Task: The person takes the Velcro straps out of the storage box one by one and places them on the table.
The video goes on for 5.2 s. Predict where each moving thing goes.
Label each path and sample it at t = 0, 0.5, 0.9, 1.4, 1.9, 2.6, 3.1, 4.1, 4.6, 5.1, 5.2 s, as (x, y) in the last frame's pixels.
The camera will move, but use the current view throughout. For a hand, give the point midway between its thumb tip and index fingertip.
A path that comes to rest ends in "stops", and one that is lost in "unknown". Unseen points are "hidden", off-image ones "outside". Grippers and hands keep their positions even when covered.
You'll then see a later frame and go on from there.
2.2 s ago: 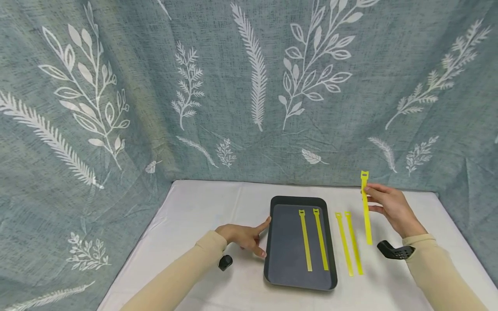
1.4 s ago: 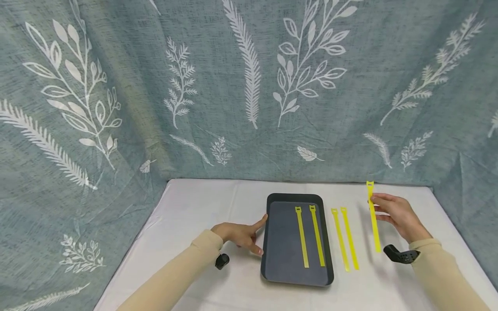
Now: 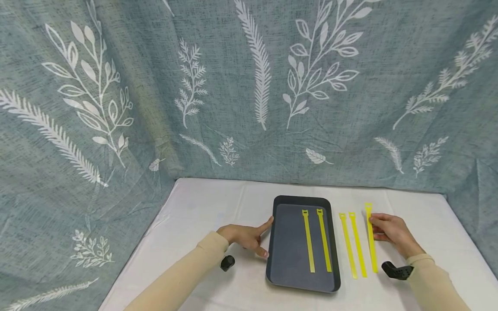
right hand: (356, 215) (355, 217) (354, 220) (353, 221) (355, 219) (344, 205) (317, 201) (298, 219) (293, 223) (289, 227) (290, 228)

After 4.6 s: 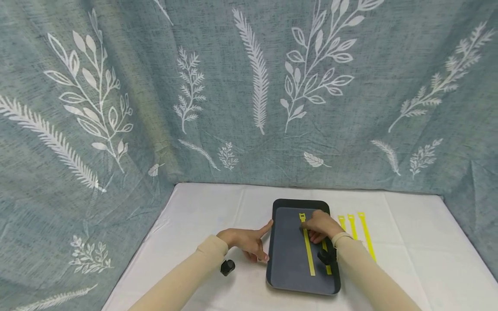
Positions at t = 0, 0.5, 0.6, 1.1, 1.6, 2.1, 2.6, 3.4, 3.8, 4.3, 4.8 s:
yellow Velcro strap: (307, 244) (305, 246) (304, 246) (306, 245) (298, 236) (299, 230) (302, 220) (317, 205) (324, 199) (344, 197) (360, 202)
right hand: (292, 227) (289, 231) (289, 231) (290, 230) (285, 222) (285, 213) (289, 203) (304, 187) (313, 182) (330, 180) (345, 184)

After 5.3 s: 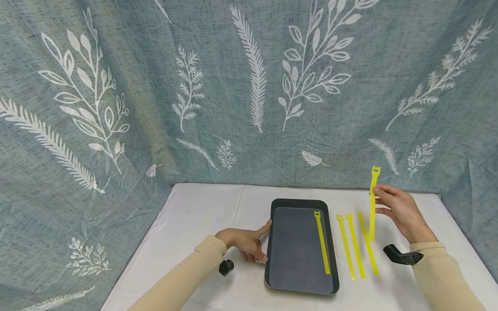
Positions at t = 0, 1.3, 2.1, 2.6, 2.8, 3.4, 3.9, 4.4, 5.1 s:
yellow Velcro strap: (373, 204) (378, 210) (367, 226) (370, 229) (371, 227) (370, 223) (373, 225) stops
right hand: (356, 185) (367, 205) (360, 218) (361, 222) (361, 223) (361, 224) (362, 224) (363, 224) (332, 200)

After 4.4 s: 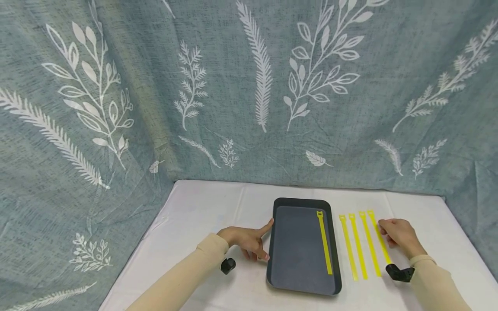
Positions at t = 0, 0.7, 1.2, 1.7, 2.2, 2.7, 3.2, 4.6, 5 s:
yellow Velcro strap: (324, 243) (324, 243) (324, 243) (324, 243) (321, 243) (320, 243) (319, 244) (312, 231) (310, 223)
right hand: (366, 224) (335, 200) (314, 196) (297, 208) (292, 209) (297, 220) (298, 220) (295, 205) (297, 199)

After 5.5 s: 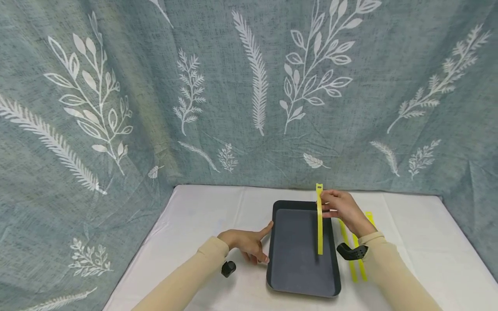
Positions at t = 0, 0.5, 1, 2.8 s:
yellow Velcro strap: (320, 219) (352, 218) (393, 227) hidden
right hand: (308, 193) (339, 191) (376, 200) unknown

